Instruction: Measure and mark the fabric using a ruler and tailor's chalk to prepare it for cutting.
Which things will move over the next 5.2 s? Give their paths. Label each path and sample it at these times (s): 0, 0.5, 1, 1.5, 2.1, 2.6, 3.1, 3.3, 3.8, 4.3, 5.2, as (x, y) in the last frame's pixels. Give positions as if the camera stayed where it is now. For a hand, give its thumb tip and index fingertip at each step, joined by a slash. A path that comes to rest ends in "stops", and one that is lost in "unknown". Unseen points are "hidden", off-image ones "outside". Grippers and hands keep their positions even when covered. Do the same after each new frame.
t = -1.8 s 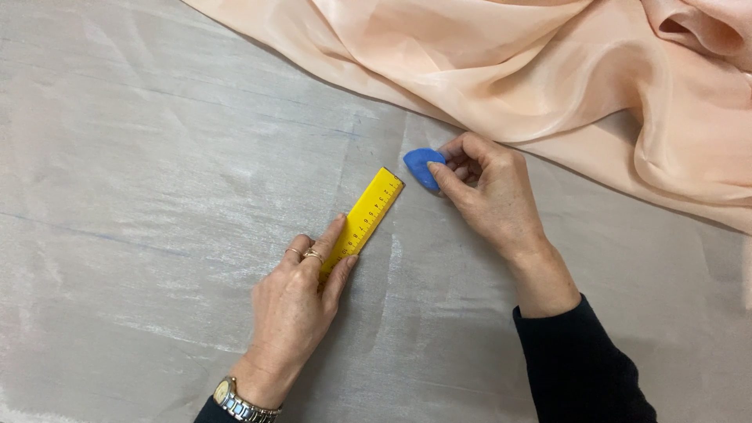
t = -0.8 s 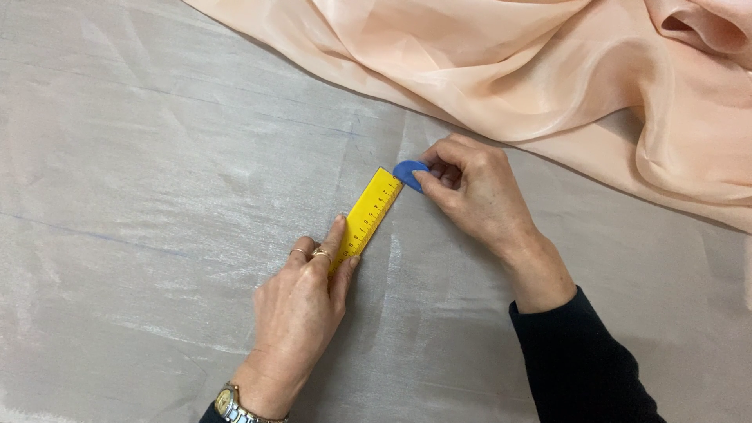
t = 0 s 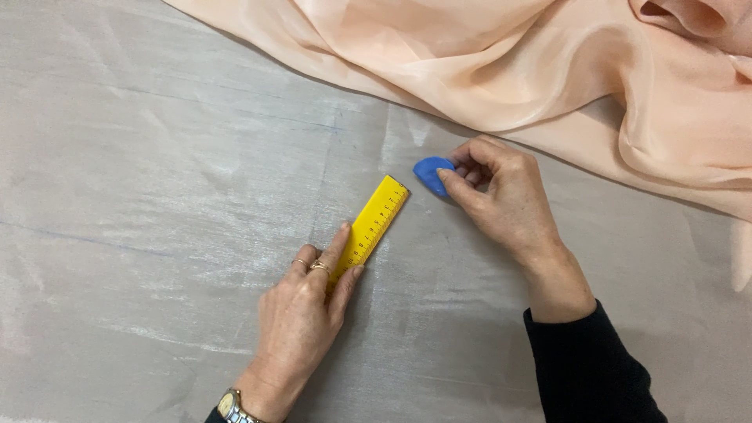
long yellow ruler: (370, 226) (362, 219) (367, 221) (367, 222) (363, 221) (387, 233) (386, 232) (387, 233) (386, 232) (402, 241) (401, 240)
blue tailor's chalk: (432, 174) (430, 176) (422, 176) (416, 177) (438, 193) (452, 192) (443, 195) (441, 195) (441, 195) (468, 206) (456, 209)
left hand: (358, 274)/(343, 225) (351, 268)/(334, 221) (354, 269)/(339, 224) (355, 269)/(340, 224) (350, 267)/(335, 223) (371, 280)/(359, 234) (372, 279)/(358, 232) (371, 280)/(359, 234) (373, 276)/(358, 232) (380, 286)/(372, 238) (382, 285)/(371, 239)
right hand: (442, 174)/(446, 175) (438, 176)/(441, 179) (430, 176)/(435, 177) (423, 179)/(428, 180) (444, 194)/(450, 198) (459, 193)/(466, 196) (450, 195)/(457, 200) (446, 196)/(452, 201) (446, 198)/(447, 199) (474, 208)/(480, 209) (460, 210)/(468, 219)

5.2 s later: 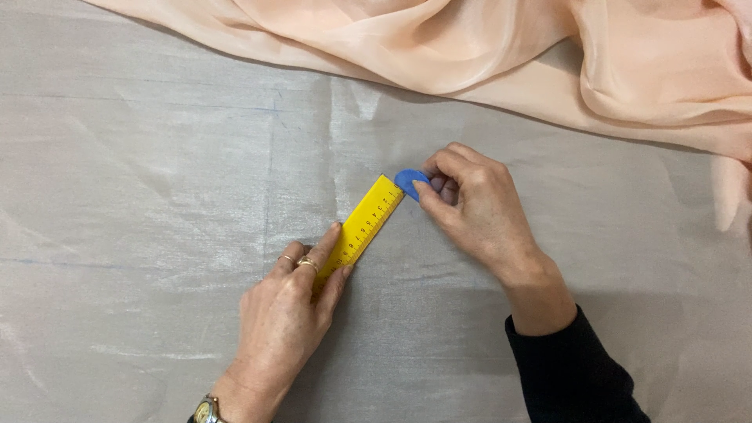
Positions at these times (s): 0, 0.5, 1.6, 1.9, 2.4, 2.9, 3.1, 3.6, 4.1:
blue tailor's chalk: (411, 183) (442, 196) (432, 201) (446, 213) (467, 209) (462, 218) (462, 221) (444, 221) (465, 248)
left hand: (348, 272)/(333, 226) (338, 271)/(337, 221) (342, 271)/(342, 220) (342, 268)/(341, 221) (320, 255)/(333, 207) (333, 262)/(350, 216) (334, 263)/(349, 215) (333, 263)/(348, 218) (321, 250)/(340, 201)
right hand: (416, 184)/(424, 192) (449, 198)/(455, 199) (439, 203)/(445, 208) (451, 215)/(459, 222) (472, 217)/(481, 216) (465, 227)/(471, 229) (463, 228)/(470, 230) (444, 229)/(448, 233) (467, 259)/(472, 267)

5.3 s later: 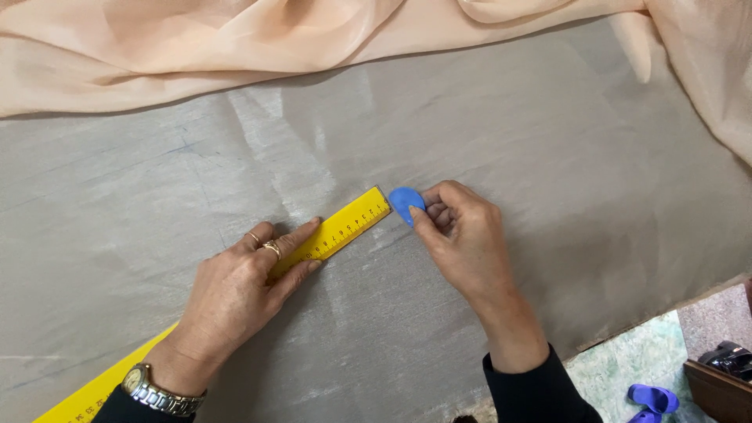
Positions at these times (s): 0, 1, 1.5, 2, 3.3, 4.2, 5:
long yellow ruler: (338, 228) (345, 237) (344, 235) (344, 235) (349, 245) (347, 244) (351, 258)
blue tailor's chalk: (407, 203) (431, 216) (424, 218) (414, 218) (431, 234) (427, 256) (436, 256)
left hand: (310, 267)/(314, 219) (314, 274)/(322, 226) (313, 272)/(320, 225) (312, 271)/(320, 226) (316, 276)/(327, 231) (317, 276)/(332, 229) (316, 285)/(332, 241)
right hand: (411, 212)/(419, 217) (435, 224)/(440, 228) (427, 226)/(434, 228) (417, 228)/(426, 232) (433, 241)/(439, 246) (426, 267)/(433, 278) (438, 265)/(441, 267)

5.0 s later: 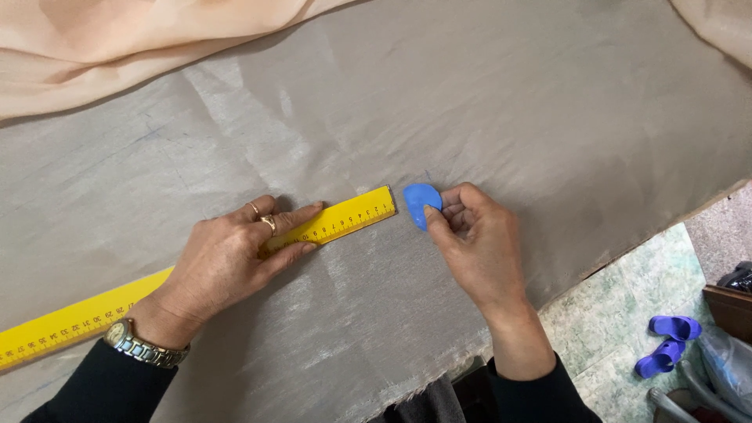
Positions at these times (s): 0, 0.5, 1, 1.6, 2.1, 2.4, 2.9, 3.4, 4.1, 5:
long yellow ruler: (338, 220) (337, 219) (333, 218) (328, 220) (338, 228) (310, 181) (346, 216) (346, 226) stops
blue tailor's chalk: (422, 203) (412, 206) (423, 225) (449, 219) (456, 225) (464, 217) (459, 218) (442, 222) (427, 225) (418, 241)
left hand: (307, 250)/(317, 206) (307, 247)/(316, 206) (306, 244)/(319, 201) (277, 241)/(305, 206) (289, 246)/(316, 211) (269, 204)/(287, 166) (311, 228)/(332, 199) (311, 238)/(331, 208) stops
right hand: (424, 212)/(428, 213) (413, 214)/(418, 219) (427, 234)/(434, 243) (453, 227)/(459, 228) (462, 232)/(466, 227) (470, 223)/(471, 223) (464, 223)/(470, 227) (447, 227)/(449, 228) (431, 231)/(435, 232) (417, 253)/(416, 247)

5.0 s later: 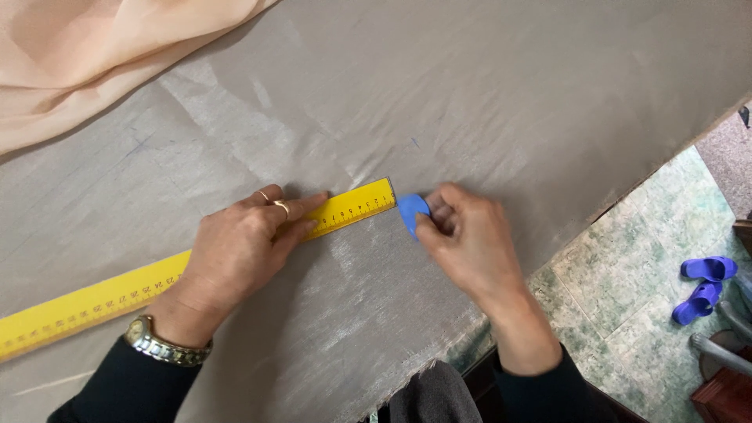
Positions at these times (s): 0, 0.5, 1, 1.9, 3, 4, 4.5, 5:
long yellow ruler: (340, 210) (346, 220) (347, 220) (346, 220) (349, 232) stops
blue tailor's chalk: (414, 213) (429, 218) (425, 218) (416, 219) (424, 244) (413, 265) stops
left hand: (304, 226)/(322, 197) (311, 229)/(332, 201) (313, 228)/(332, 202) (309, 227)/(331, 203) (315, 235)/(337, 211) stops
right hand: (414, 224)/(413, 219) (431, 224)/(435, 223) (427, 225)/(432, 226) (417, 226)/(425, 229) (426, 252)/(437, 225) (410, 273)/(411, 254) (415, 281)/(425, 259) (414, 277)/(426, 259)

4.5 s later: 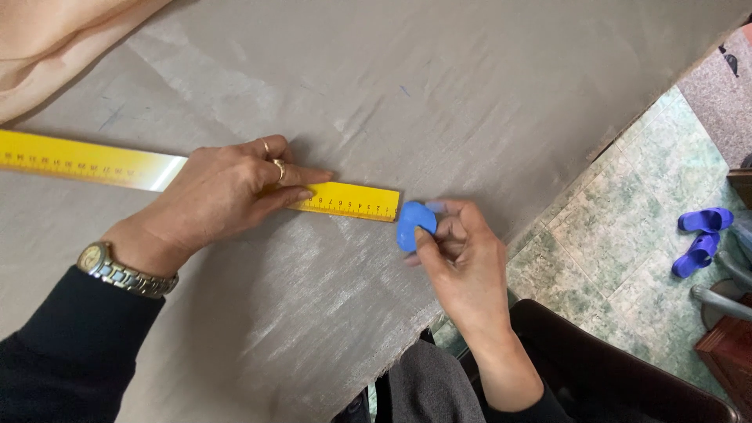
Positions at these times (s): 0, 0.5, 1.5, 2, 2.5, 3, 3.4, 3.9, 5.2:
long yellow ruler: (341, 199) (343, 196) (343, 195) (301, 206) (322, 214) (330, 209) (332, 211) (332, 212) (320, 237)
blue tailor's chalk: (415, 224) (414, 222) (412, 258) (427, 246) (426, 256) (421, 263) (410, 259) (403, 254) (389, 283)
left hand: (305, 197)/(329, 174) (303, 191)/(332, 170) (306, 190)/(331, 167) (259, 205)/(279, 173) (292, 207)/(289, 195) (303, 198)/(301, 186) (304, 200)/(304, 186) (307, 204)/(299, 196) (292, 227)/(293, 215)
right hand: (416, 232)/(425, 210) (415, 229)/(425, 210) (411, 268)/(417, 249) (432, 250)/(446, 236) (429, 262)/(435, 238) (423, 269)/(434, 250) (414, 264)/(423, 247) (403, 259)/(415, 238) (390, 288)/(398, 269)

